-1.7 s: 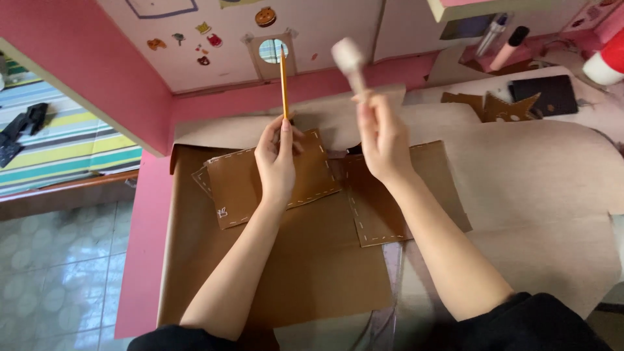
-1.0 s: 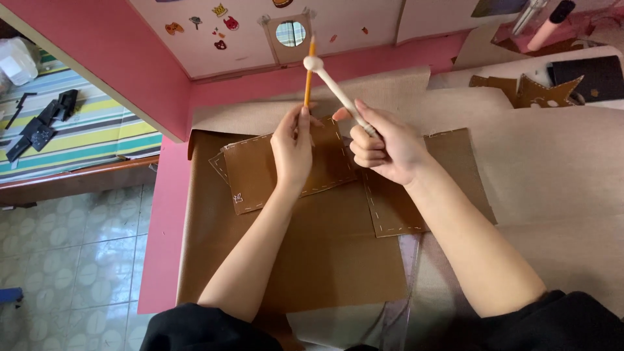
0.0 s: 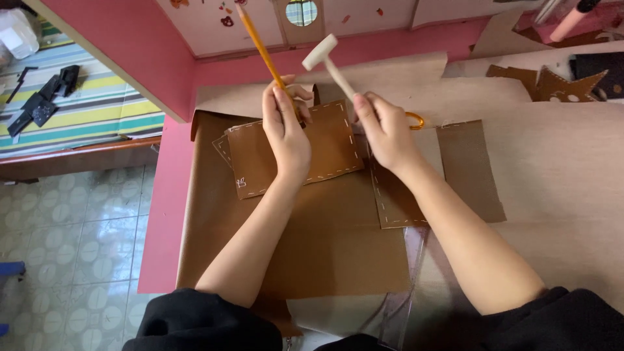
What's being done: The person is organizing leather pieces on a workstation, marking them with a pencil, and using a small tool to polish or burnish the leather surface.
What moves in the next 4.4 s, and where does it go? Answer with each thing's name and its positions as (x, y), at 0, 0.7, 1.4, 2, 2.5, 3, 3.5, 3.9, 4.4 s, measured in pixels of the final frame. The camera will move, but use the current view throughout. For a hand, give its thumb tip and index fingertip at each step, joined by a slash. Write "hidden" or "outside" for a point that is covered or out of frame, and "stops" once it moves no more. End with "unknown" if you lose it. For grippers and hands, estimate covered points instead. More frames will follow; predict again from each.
yellow pencil: (270, 64) (271, 72) (313, 77) (311, 78) (312, 82) (316, 80) (314, 79) (308, 79) (301, 73)
small white mallet: (342, 83) (339, 85) (353, 78) (370, 86) (327, 108) (364, 84) (369, 83) (350, 85) (332, 103)
left hand: (276, 93)/(293, 79) (283, 85)/(294, 79) (321, 99)/(323, 98) (321, 98)/(322, 100) (323, 101)/(324, 102) (324, 100)/(326, 99) (322, 99)/(317, 102) (319, 97)/(312, 104) (314, 99)/(305, 103)
right hand: (357, 99)/(355, 122) (356, 98)/(360, 115) (363, 93)/(351, 104) (369, 91)/(353, 107) (337, 113)/(327, 140) (366, 91)/(351, 112) (362, 93)/(349, 83) (349, 105)/(339, 94) (341, 113)/(336, 101)

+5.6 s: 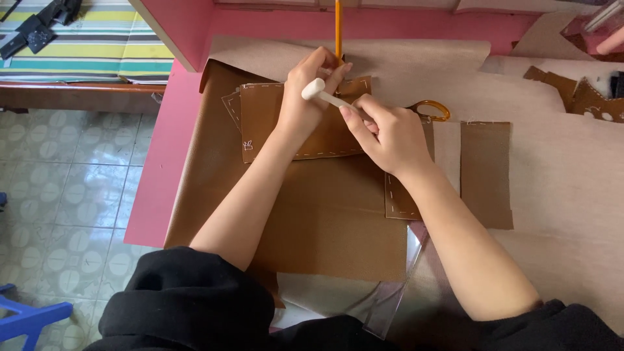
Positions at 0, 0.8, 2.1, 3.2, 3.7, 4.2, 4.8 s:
yellow pencil: (338, 41) (330, 45) (331, 43) (320, 37) (308, 32) (311, 34) (316, 35)
small white mallet: (341, 103) (329, 118) (338, 115) (378, 71) (363, 85) (357, 103) (341, 92)
left hand: (349, 67)/(335, 75) (345, 68)/(325, 74) (344, 69)/(326, 73) (337, 58)/(329, 73) (322, 49)/(321, 55) (324, 58)/(317, 50) (327, 60)/(319, 56)
right hand: (347, 113)/(363, 126) (333, 126)/(340, 131) (341, 123)/(350, 132) (382, 84)/(381, 95) (369, 95)/(371, 104) (377, 89)/(371, 82) (367, 90)/(363, 74)

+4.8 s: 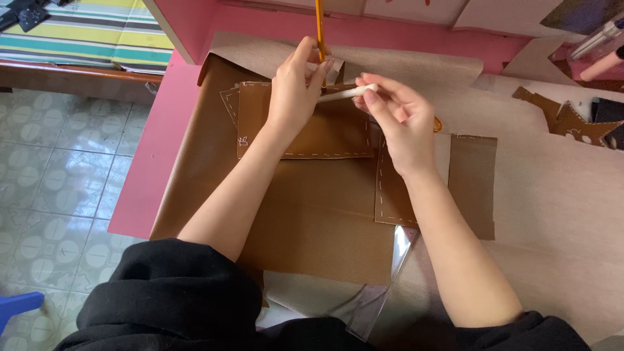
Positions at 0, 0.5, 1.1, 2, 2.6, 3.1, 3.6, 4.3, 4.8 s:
yellow pencil: (320, 37) (319, 39) (317, 38) (331, 52) stops
small white mallet: (341, 95) (338, 97) (378, 96) (382, 105) (399, 77) (398, 75) (402, 74) (391, 77) (397, 76)
left hand: (328, 63)/(321, 58) (329, 63)/(320, 59) (325, 49)/(323, 52) (343, 67)/(334, 68) (341, 68)/(334, 68) (343, 70)/(336, 69) stops
right hand: (367, 94)/(364, 79) (358, 100)/(354, 82) (396, 88)/(392, 64) (398, 87)/(384, 83) (421, 82)/(409, 79) (420, 80)/(408, 77) (430, 79)/(418, 76) (414, 85)/(402, 83) (420, 80)/(407, 77)

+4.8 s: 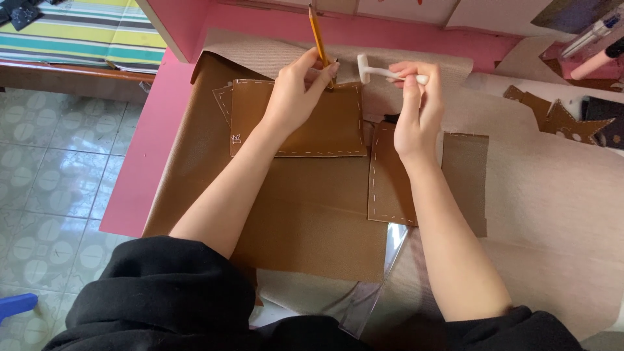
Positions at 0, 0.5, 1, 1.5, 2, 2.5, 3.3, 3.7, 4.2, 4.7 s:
yellow pencil: (321, 48) (322, 46) (319, 49) (340, 40) (346, 47) (345, 43) (333, 44) (346, 41) (335, 34) (345, 49)
small white mallet: (390, 74) (389, 72) (387, 74) (410, 71) (399, 80) (408, 81) (413, 82) (424, 66) (416, 53) (411, 40)
left hand: (336, 67)/(332, 70) (335, 68)/(334, 69) (336, 63)/(338, 66) (336, 68)/(332, 83) (338, 73)/(332, 93) (340, 71)/(339, 93) (329, 68)/(320, 89) (342, 70)/(343, 76) (331, 61)/(339, 73) (338, 77)/(336, 92)
right hand: (413, 78)/(400, 75) (406, 77)/(394, 72) (406, 79)/(395, 80) (433, 71)/(420, 70) (409, 80)/(401, 77) (422, 77)/(415, 75) (454, 71)/(447, 80) (456, 81)/(449, 77) (434, 72)/(442, 76) (397, 83)/(397, 82)

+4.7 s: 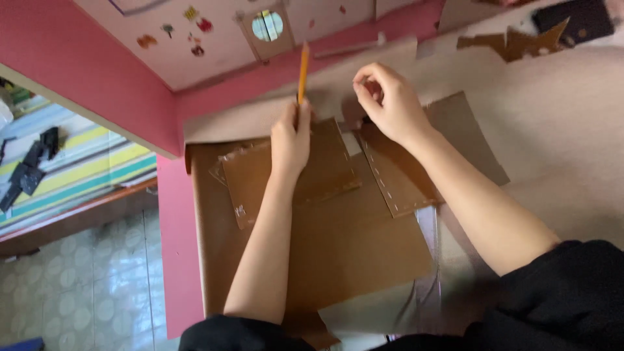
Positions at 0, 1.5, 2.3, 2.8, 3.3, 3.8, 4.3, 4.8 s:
yellow pencil: (301, 83) (274, 87) (292, 93) (300, 93) (302, 93) (270, 92) (266, 92) (264, 91)
small white mallet: (351, 49) (355, 104) (371, 104) (372, 107) (375, 101) (372, 93) (354, 99) (348, 107)
left hand: (307, 108)/(311, 120) (284, 94)/(298, 109) (312, 103)/(317, 105) (318, 106)/(325, 109) (318, 105)/(326, 104) (290, 97)/(300, 98) (282, 94)/(294, 96) (282, 96)/(293, 96)
right hand: (359, 88)/(357, 86) (355, 87)/(365, 81) (377, 84)/(387, 83) (386, 76)/(383, 89) (389, 71)/(389, 74) (390, 67)/(390, 71) (379, 82)/(376, 77) (372, 90)/(368, 88)

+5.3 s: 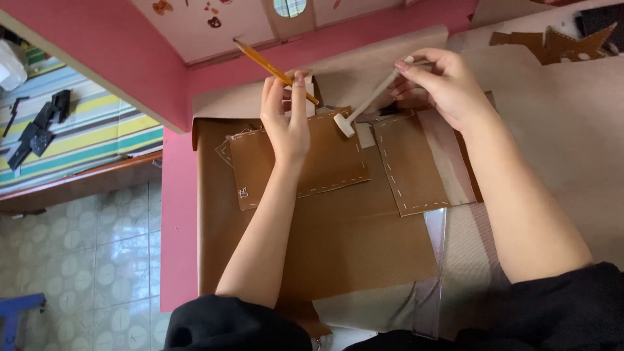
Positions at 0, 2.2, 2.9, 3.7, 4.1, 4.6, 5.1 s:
yellow pencil: (277, 73) (274, 83) (283, 81) (269, 84) (277, 81) (299, 78) (305, 80)
small white mallet: (374, 96) (326, 304) (413, 147) (413, 159) (413, 159) (408, 158) (417, 132)
left hand: (298, 79)/(310, 79) (285, 85)/(291, 91) (284, 82)/(299, 87) (278, 87)/(289, 84) (290, 86)/(301, 90) (310, 84)/(315, 87) (316, 85)/(323, 90)
right hand: (399, 67)/(398, 68) outside (399, 148)/(393, 111) (360, 103)/(359, 98) (393, 161)/(391, 153) (398, 170)/(384, 156) (373, 108)/(371, 106)

